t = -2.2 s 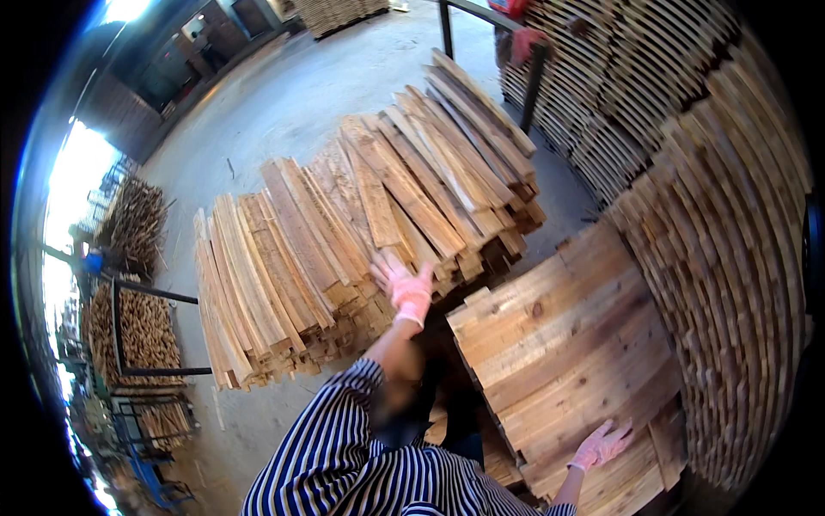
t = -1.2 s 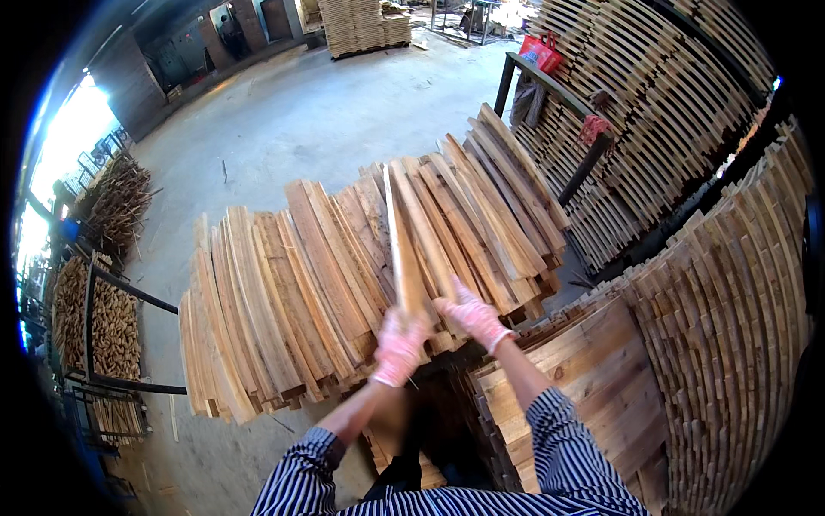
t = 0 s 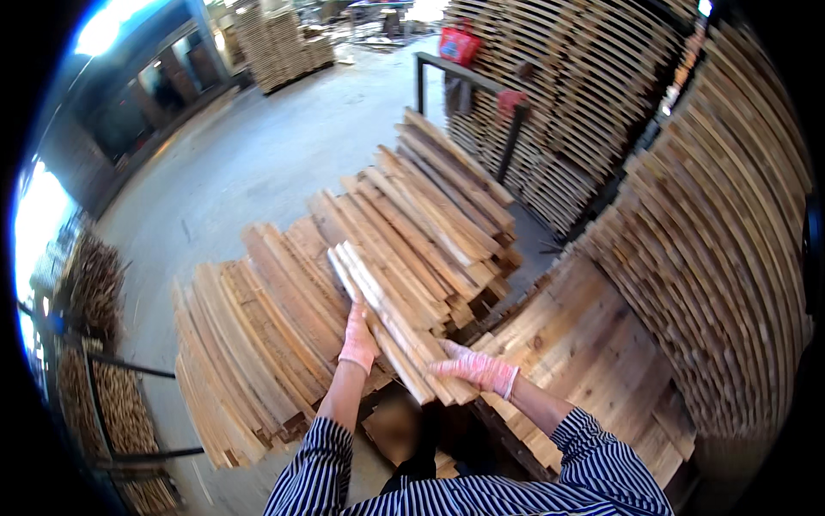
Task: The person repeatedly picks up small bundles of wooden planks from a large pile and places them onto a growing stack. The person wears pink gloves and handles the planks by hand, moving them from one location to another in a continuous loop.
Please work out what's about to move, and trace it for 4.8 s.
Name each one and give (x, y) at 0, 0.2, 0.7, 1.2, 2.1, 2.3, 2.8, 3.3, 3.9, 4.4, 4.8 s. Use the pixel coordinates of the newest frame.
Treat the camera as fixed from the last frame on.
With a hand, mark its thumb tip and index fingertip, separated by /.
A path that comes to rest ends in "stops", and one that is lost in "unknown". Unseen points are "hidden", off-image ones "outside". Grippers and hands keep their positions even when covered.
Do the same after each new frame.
bundle of wooden planks: (389, 322) (439, 314) (646, 328) (591, 430) (618, 443) (656, 438) (625, 444) hidden hidden hidden hidden
bundle of wooden planks: hidden hidden hidden hidden hidden hidden hidden (292, 293) (301, 305) (322, 319) (318, 323)
left hand: (372, 299)/(383, 301) (421, 288)/(432, 285) (639, 344)/(634, 327) (622, 391)/(610, 401) (634, 406)/(618, 421) (629, 455)/(628, 432) (590, 477)/(626, 444) (381, 326)/(327, 333) (371, 361)/(322, 365) (366, 382)/(361, 372) (236, 385)/(209, 397)
right hand: (428, 367)/(435, 341) (474, 403)/(490, 352) (600, 382)/(637, 358) (630, 439)/(643, 439) (629, 442)/(641, 439) (634, 461)/(643, 458) (643, 461)/(651, 461) (625, 427)/(642, 418) (383, 368)/(391, 349) (368, 373)/(374, 354) (358, 374)/(361, 364)

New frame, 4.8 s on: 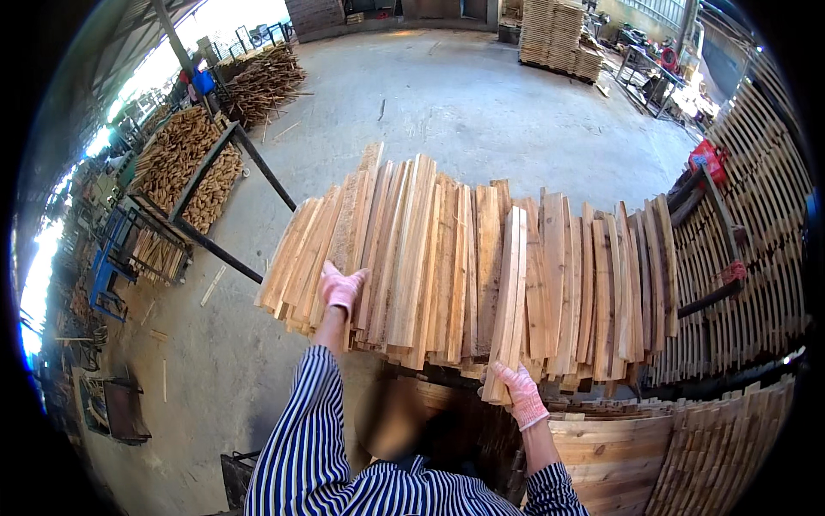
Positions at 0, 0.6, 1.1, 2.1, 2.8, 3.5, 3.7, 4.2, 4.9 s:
bundle of wooden planks: (508, 303) (489, 317) (627, 398) outside outside outside outside hidden hidden
left hand: (366, 273)/(328, 259) (486, 330)/(482, 333) (614, 388)/(616, 388) outside outside outside outside (574, 464)/(583, 438) (489, 341)/(463, 310)
right hand: (495, 366)/(497, 357) (474, 402)/(493, 370) (540, 490)/(594, 472) outside outside outside outside outside (512, 452)/(528, 437)

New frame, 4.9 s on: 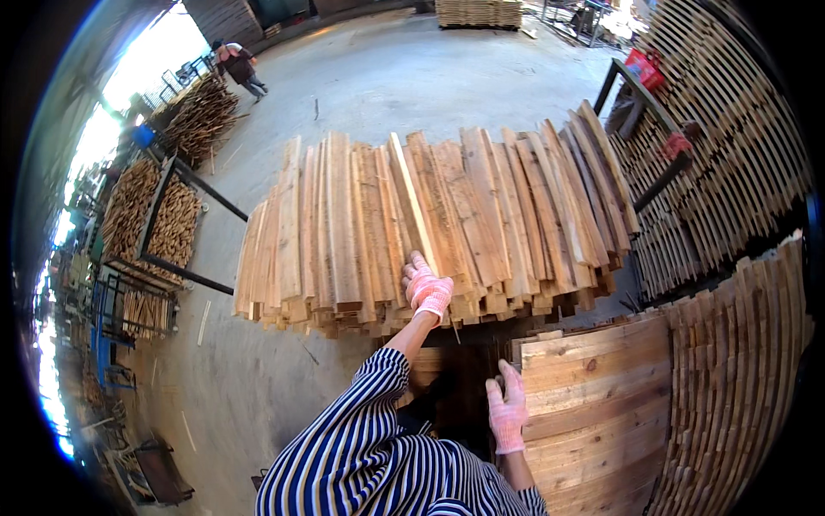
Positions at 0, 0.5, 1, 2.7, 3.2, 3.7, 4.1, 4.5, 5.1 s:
light wooden plank: (412, 206) (411, 265) (388, 237) outside outside stops
reddish-brown wooden plank: hidden hidden (338, 213) outside (582, 515) outside (629, 515) (575, 438) (571, 437)
pale wooden plank: hidden hidden hidden outside (576, 509) outside outside (503, 510) (506, 500)
left hand: (440, 281)/(406, 258) (380, 301)/(350, 284) (367, 292)/(343, 281) (622, 504)/(605, 507) (609, 495)/(591, 494) outside outside/(619, 491) (545, 436)/(583, 423) (539, 430)/(579, 416)
right hand: (490, 384)/(502, 365) (420, 327)/(444, 306) (411, 315)/(424, 288) outside outside outside outside (509, 505)/(496, 502) (512, 503)/(496, 497)

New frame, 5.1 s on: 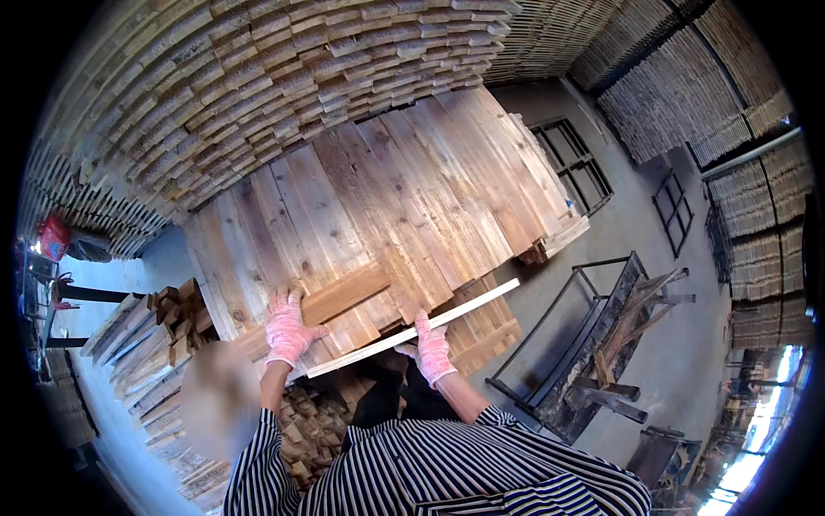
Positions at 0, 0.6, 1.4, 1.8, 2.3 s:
reddish-brown wooden plank: (307, 313) (307, 330) (280, 370) stops
pale wooden plank: (415, 330) (481, 237) (437, 262) (437, 262) hidden
left hand: (325, 333)/(298, 291) (336, 341)/(317, 309) (301, 406)/(288, 436) (303, 489)/(331, 497) (326, 503)/(318, 504)
right hand: (421, 313)/(430, 318) (500, 257)/(476, 219) (464, 249)/(439, 211) (366, 370)/(329, 344) (311, 502)/(290, 483)

